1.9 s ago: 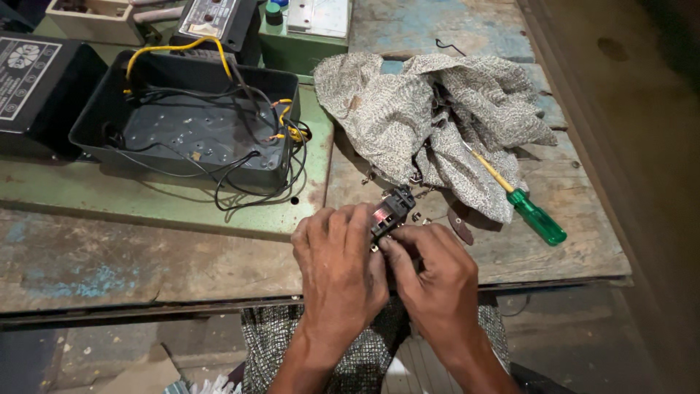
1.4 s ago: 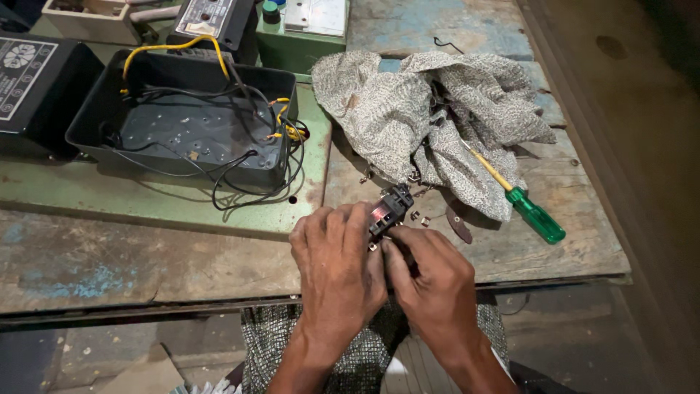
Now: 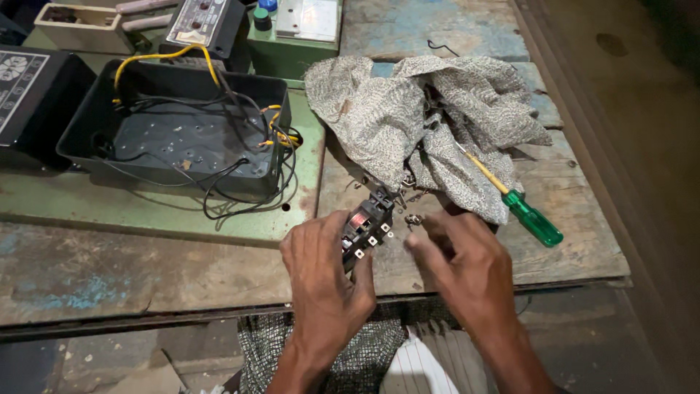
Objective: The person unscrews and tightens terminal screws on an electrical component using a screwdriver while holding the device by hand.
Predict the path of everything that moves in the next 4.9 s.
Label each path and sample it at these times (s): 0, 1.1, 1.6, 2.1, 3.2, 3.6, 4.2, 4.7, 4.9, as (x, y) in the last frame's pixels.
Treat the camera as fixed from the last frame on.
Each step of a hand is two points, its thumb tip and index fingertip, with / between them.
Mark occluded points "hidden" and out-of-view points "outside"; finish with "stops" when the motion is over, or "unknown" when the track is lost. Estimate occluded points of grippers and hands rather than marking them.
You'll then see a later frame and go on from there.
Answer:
black electrical contactor block: (363, 227) (380, 220) (384, 232) (389, 237) (373, 236) (366, 237) (367, 229) (365, 222) (362, 221)
green-handled screwdriver with yellow shaft: (507, 194) (507, 194) (507, 194) (507, 194) (512, 193) (631, 202) (486, 213) (484, 226) (477, 248)
left hand: (365, 257)/(345, 210) (393, 251)/(367, 207) (354, 231)/(352, 212) (336, 230)/(355, 219) (334, 218)/(384, 212) (328, 216)/(373, 202) (327, 211)/(357, 203) (326, 211)/(357, 202) (321, 209)/(351, 197)
right hand: (421, 235)/(429, 219) (403, 265)/(421, 214) (449, 238)/(453, 209) (391, 289)/(424, 196) (535, 228)/(545, 208) outside/(652, 156) (593, 160)/(548, 190) (614, 179)/(555, 213) (620, 215)/(554, 246)

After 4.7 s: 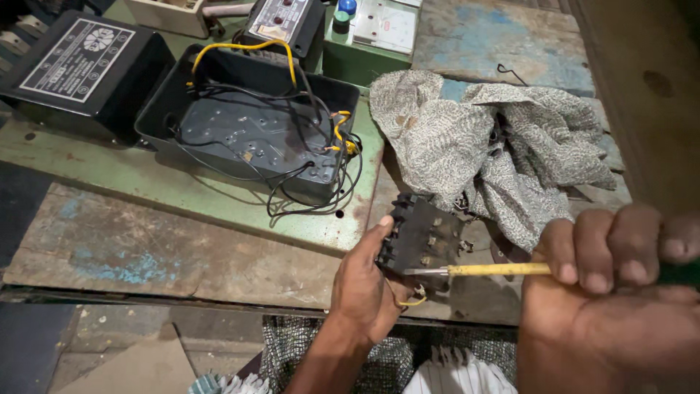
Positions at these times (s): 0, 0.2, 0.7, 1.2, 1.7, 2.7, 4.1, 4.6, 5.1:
green-handled screwdriver with yellow shaft: (558, 269) (549, 293) (531, 314) (507, 351) (547, 364) (553, 360) (566, 363) (571, 370) (594, 360)
left hand: (383, 223)/(415, 218) (381, 222)/(412, 213) (377, 224)/(409, 216) (376, 225)/(406, 221) (380, 228)/(409, 221) (374, 228)/(405, 216) (376, 226)/(404, 218) (373, 228)/(402, 213) (376, 229)/(410, 215)
right hand: outside/(662, 277) outside/(662, 316) (674, 332)/(640, 306) outside outside/(623, 364) outside/(638, 363) outside/(642, 338) outside/(668, 363) outside

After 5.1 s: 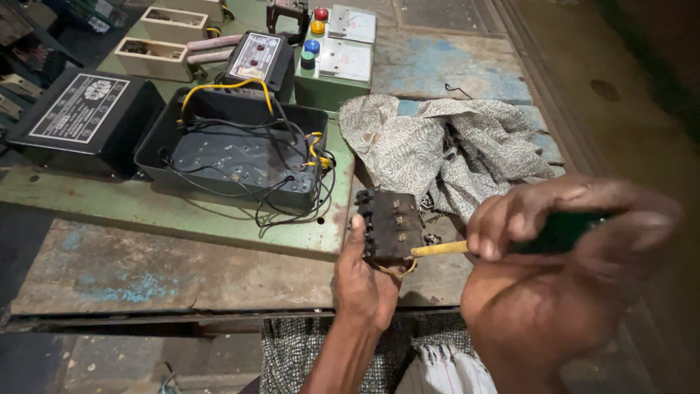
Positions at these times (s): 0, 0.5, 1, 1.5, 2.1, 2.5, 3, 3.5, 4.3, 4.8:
black electrical contactor block: (390, 225) (394, 232) (394, 236) stops
green-handled screwdriver with yellow shaft: (479, 244) (490, 248) (488, 239) (477, 253) (482, 243) (493, 238) (509, 229) (508, 222) (486, 244) (460, 261)
right hand: (624, 230)/(571, 232) (668, 235)/(567, 229) (636, 215)/(568, 206) (628, 224)/(546, 241) (638, 206)/(557, 227) (649, 193)/(558, 212) (659, 183)/(593, 195) (642, 172)/(586, 183) (641, 197)/(570, 223) (617, 239)/(540, 259)

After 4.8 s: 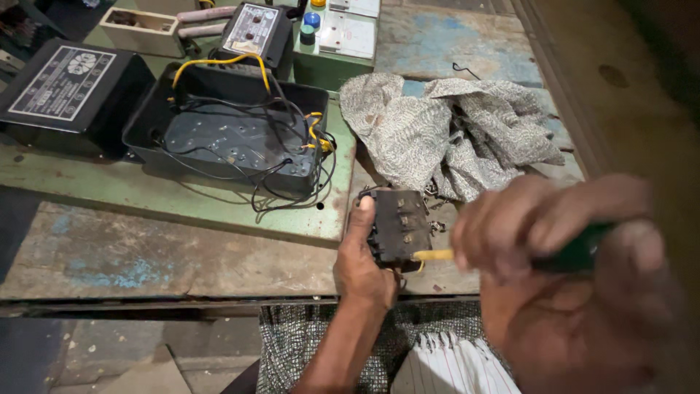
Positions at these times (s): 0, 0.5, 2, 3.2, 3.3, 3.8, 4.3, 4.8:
green-handled screwdriver with yellow shaft: (472, 254) (492, 238) (501, 258) (492, 248) (487, 250) (472, 256) (477, 248) (498, 229)
right hand: (661, 234)/(564, 253) (649, 180)/(575, 245) (540, 278)/(552, 216) (670, 222)/(602, 240) (657, 204)/(592, 251) (632, 226)/(580, 278) (639, 216)/(545, 255) (679, 172)/(594, 233)

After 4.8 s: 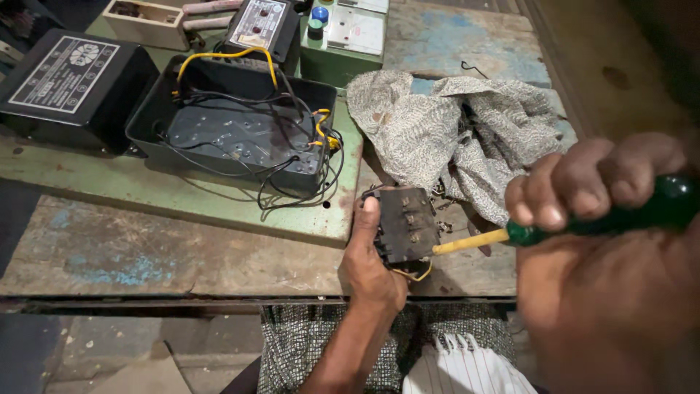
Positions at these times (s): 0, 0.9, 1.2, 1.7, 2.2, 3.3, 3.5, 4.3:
green-handled screwdriver with yellow shaft: (516, 233) (532, 235) (541, 233) (510, 243) (498, 231) (500, 253) (510, 255) (500, 263)
right hand: outside/(619, 240) (676, 188)/(648, 229) (689, 193)/(654, 229) (682, 218)/(607, 255) (669, 173)/(573, 223) outside/(603, 242) outside/(614, 247) (546, 283)/(559, 240)

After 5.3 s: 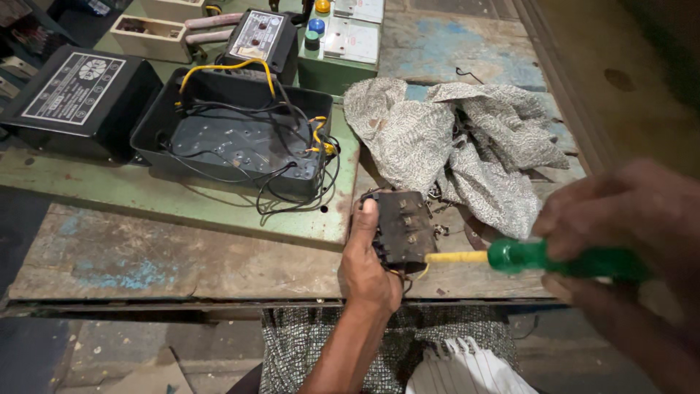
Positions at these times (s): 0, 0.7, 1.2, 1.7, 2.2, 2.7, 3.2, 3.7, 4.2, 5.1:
black electrical contactor block: (402, 229) (403, 227) (399, 226) (400, 227) (401, 224) (403, 227) (406, 232) (409, 239) (414, 242) (418, 247)
green-handled screwdriver with yellow shaft: (495, 257) (615, 230) (538, 257) (530, 269) (529, 264) (528, 225) (612, 240) (568, 188) (548, 182) (534, 184)
left hand: (365, 203)/(387, 195) (362, 203)/(387, 194) (364, 206)/(384, 197) (367, 206)/(383, 196) (367, 207)/(386, 196) (366, 203)/(393, 195) (373, 206)/(408, 194) (371, 204)/(412, 201) (381, 208)/(417, 202) (389, 211)/(420, 208)
right hand: (543, 267)/(555, 222) (565, 209)/(557, 187) (415, 274)/(417, 255) (411, 268)/(414, 247) (415, 269)/(416, 248) (495, 229)/(499, 226) (588, 189)/(588, 175) (627, 134)/(625, 137) (624, 123)/(617, 147) (676, 123)/(641, 183)

